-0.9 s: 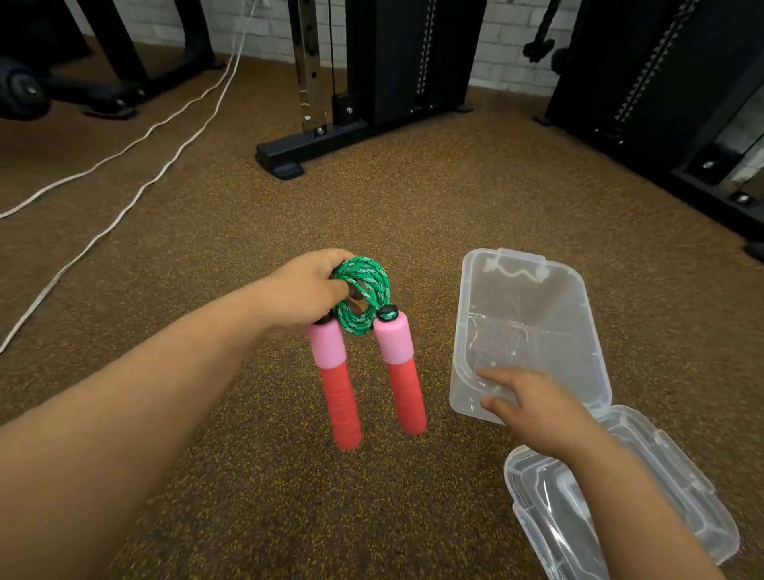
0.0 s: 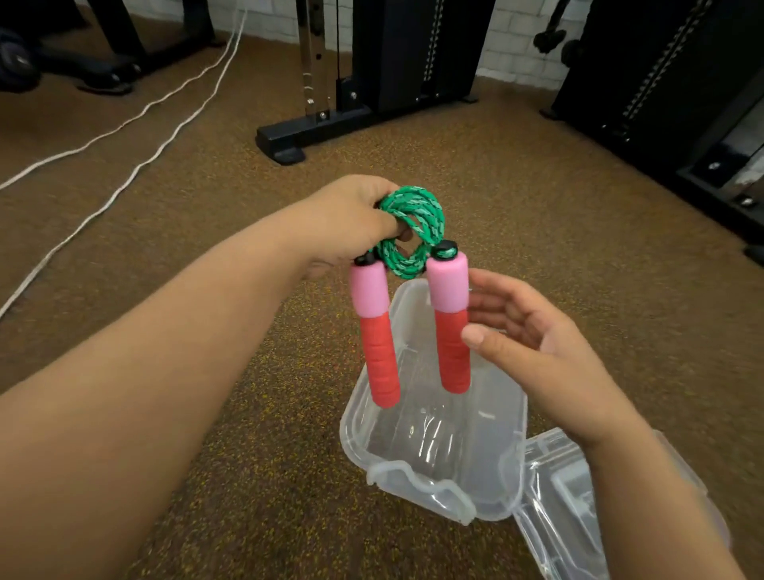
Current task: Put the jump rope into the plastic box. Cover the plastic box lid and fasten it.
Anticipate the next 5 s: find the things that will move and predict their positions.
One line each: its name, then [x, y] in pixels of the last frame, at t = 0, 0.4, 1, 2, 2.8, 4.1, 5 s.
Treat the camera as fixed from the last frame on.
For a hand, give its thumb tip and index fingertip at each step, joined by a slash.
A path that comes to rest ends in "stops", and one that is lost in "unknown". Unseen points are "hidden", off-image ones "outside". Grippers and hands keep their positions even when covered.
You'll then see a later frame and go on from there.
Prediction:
green jump rope with red and pink handles: [411, 281] [430, 363] [432, 403] [456, 412] [436, 399] stops
clear plastic lid with handle: [609, 508] [609, 508] [609, 508] [609, 508] [636, 507] [599, 339] [449, 381]
left hand: [398, 237]/[421, 220] [436, 324]/[441, 315] [439, 360]/[438, 357] [474, 347]/[490, 328] [612, 540]/[619, 490] [523, 321]/[537, 308] [417, 341]/[421, 306]
right hand: [458, 340]/[463, 279] [449, 373]/[456, 359] [459, 398]/[485, 362] [569, 339]/[545, 297] outside [711, 315]/[701, 290] [521, 358]/[507, 348]

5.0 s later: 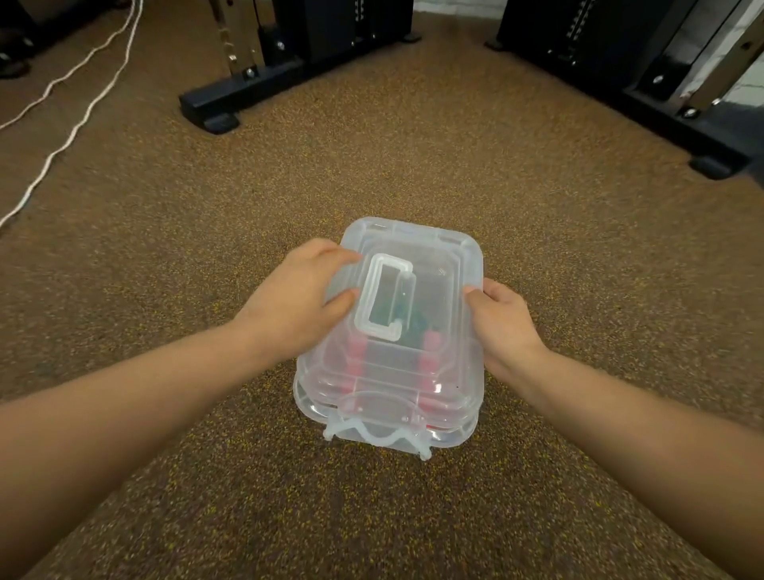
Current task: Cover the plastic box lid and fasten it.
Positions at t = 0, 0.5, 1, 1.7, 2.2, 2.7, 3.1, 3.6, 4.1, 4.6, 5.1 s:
clear plastic lid with handle: [398, 325] [396, 325] [396, 326] [397, 331] [393, 333] [391, 335] [386, 337] [386, 337] [389, 334] [400, 339] [401, 348]
left hand: [357, 289]/[359, 254] [388, 469]/[391, 441] [385, 444]/[396, 430] [387, 445]/[412, 400] [335, 313]/[332, 316] [329, 323]/[323, 324] [386, 523]/[408, 369] [377, 462]/[401, 356] [384, 438]/[413, 358] [382, 240]/[378, 211] [403, 235]/[387, 215]
right hand: [468, 292]/[452, 284] [467, 289]/[453, 282] [467, 296]/[451, 284] [466, 297]/[451, 287] [464, 305]/[448, 305] [455, 300]/[443, 299] [401, 526]/[390, 384] [410, 479]/[415, 367] [427, 458]/[410, 366] [450, 235]/[449, 227] [410, 233]/[408, 231]

